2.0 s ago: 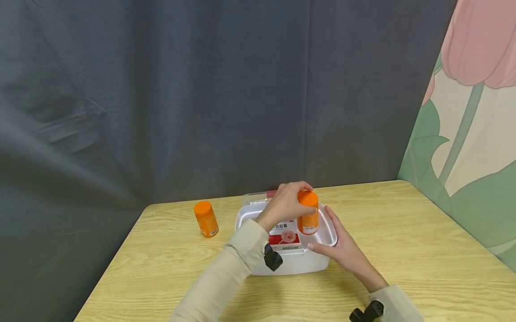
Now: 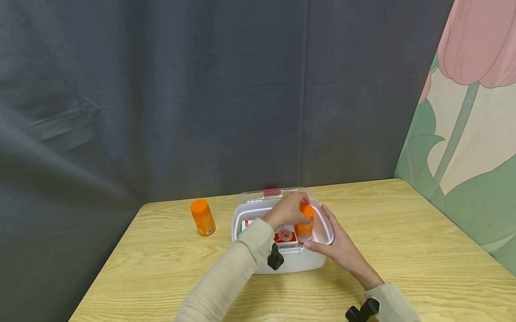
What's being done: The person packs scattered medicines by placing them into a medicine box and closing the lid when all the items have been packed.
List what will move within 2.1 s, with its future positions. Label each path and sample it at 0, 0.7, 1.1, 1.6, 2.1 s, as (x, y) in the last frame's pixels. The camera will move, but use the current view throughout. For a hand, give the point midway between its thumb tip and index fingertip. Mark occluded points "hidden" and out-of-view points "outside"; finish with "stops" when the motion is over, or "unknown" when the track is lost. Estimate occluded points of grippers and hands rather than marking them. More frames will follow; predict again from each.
left hand: (315, 214) (316, 206) (312, 199) (307, 190) (298, 183)

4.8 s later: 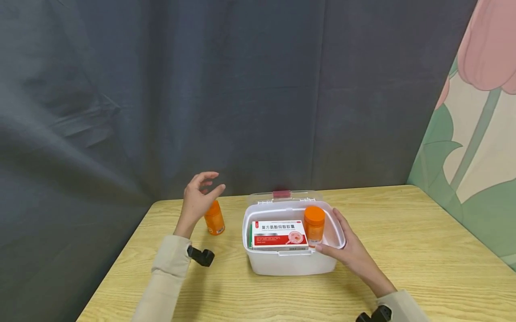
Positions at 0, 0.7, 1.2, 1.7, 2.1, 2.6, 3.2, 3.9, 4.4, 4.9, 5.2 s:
orange medicine bottle: (214, 217) (214, 217) (214, 217) (214, 217) (214, 217) (213, 217) (213, 217) (211, 218) (209, 210) stops
left hand: (228, 181) (218, 185) (210, 186) (212, 193) (218, 198) (220, 204) (220, 206) (218, 207) (215, 200) (215, 197) (216, 195)

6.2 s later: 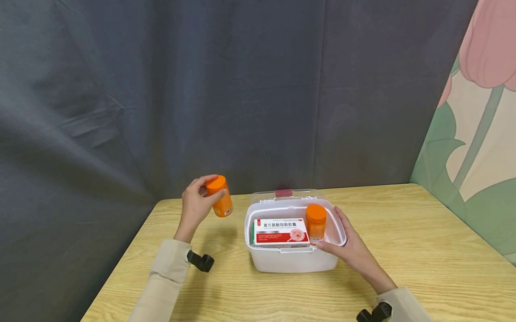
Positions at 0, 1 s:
orange medicine bottle: (219, 196) (239, 191)
left hand: (228, 184) (248, 177)

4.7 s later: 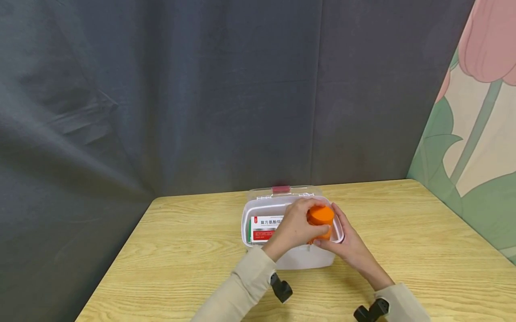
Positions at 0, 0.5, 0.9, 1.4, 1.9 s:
left hand: (334, 216) (334, 220) (334, 224) (336, 226) (338, 229)

